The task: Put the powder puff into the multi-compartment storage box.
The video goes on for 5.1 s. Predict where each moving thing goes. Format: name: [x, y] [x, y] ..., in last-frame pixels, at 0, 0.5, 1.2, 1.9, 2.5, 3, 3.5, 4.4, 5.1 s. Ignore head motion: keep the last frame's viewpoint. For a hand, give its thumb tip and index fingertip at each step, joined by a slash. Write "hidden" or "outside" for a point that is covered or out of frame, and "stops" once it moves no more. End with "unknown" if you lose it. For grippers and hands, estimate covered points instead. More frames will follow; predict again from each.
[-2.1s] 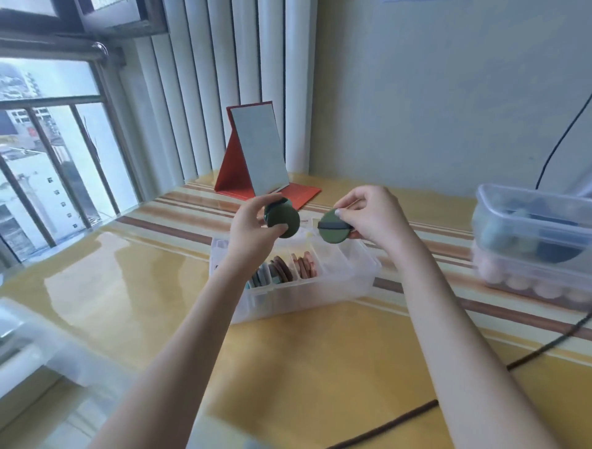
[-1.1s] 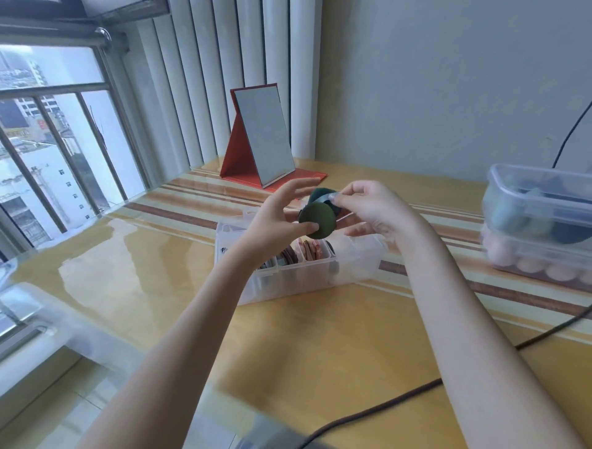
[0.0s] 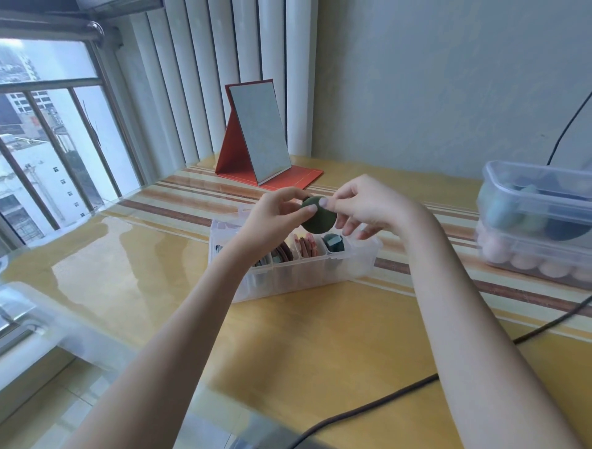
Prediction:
round dark green powder puff: [318, 215] [346, 209] [342, 214] [333, 241] [330, 245] [327, 243] [313, 248] stops
clear compartment box with yellow handle: [294, 258] [294, 258] [294, 258] [294, 258] [294, 258] [294, 258] [277, 263] [270, 266] [270, 266]
left hand: [315, 207]/[316, 202] [344, 221]/[340, 228] [334, 221]/[335, 249] [315, 223]/[318, 227] [307, 224]/[319, 231] [302, 219]/[317, 228] [294, 222]/[302, 226] [320, 200]/[317, 199] [330, 181]/[329, 185]
right hand: [319, 199]/[326, 215] [342, 199]/[345, 200] [337, 203]/[346, 205] [330, 230]/[334, 232] [330, 237]/[327, 243] [336, 237]/[335, 238] [350, 201]/[331, 205] [322, 208]/[319, 202] [320, 180]/[319, 192]

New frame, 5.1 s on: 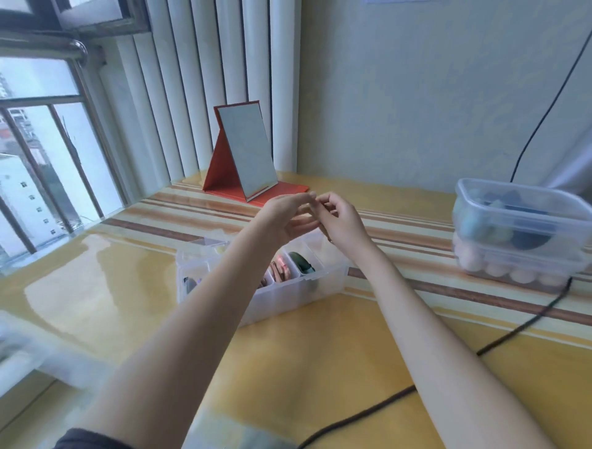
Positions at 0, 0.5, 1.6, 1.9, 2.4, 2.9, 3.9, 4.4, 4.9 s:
brown powder puff: hidden [298, 214] [324, 224] [326, 231] [332, 258] [326, 259] [322, 256] hidden hidden
clear compartment box with yellow handle: [264, 282] [264, 282] [264, 282] [264, 282] [264, 282] [264, 282] [268, 279] [305, 269] [306, 267]
left hand: [319, 198]/[317, 202] [288, 208]/[284, 196] [315, 215]/[315, 209] [312, 217]/[315, 214] [329, 207]/[318, 217] [320, 203]/[312, 219] [182, 216]/[178, 231] [241, 214]/[249, 247] [278, 287]/[249, 241]
right hand: [309, 197]/[309, 209] [323, 232]/[312, 214] [331, 236]/[328, 251] [323, 226]/[331, 231] [329, 250]/[337, 245] [333, 251]/[331, 251] [310, 203]/[312, 212] [365, 220]/[364, 241] [341, 275]/[352, 232]

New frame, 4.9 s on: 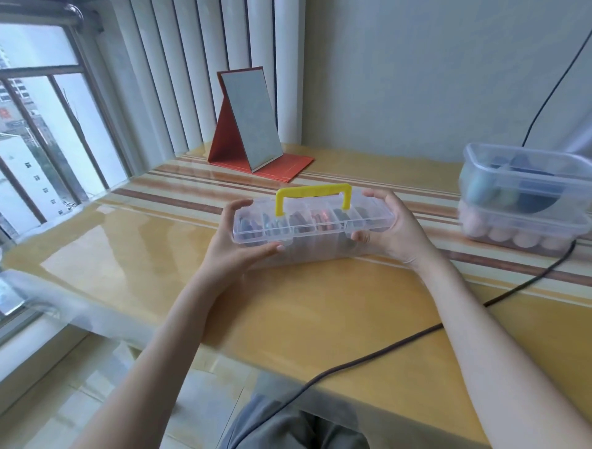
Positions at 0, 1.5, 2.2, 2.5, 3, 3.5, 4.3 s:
clear compartment box with yellow handle: [312, 229] [351, 201] [369, 161] [370, 159] [373, 154] stops
clear tub of blue-green sponges: [525, 181] [525, 181] [525, 181] [525, 181] [525, 181] [521, 177] [345, 175]
left hand: [284, 249]/[256, 205] [299, 185]/[290, 184] [329, 149]/[324, 147] [330, 146]/[323, 146] [367, 176]/[350, 167] [513, 158]/[481, 141] [317, 165]/[307, 162]
right hand: [346, 237]/[357, 196] [422, 199]/[423, 194] [422, 161]/[425, 157] [423, 156]/[424, 155] [403, 191]/[391, 182] [552, 172]/[579, 147] [366, 192]/[361, 167]

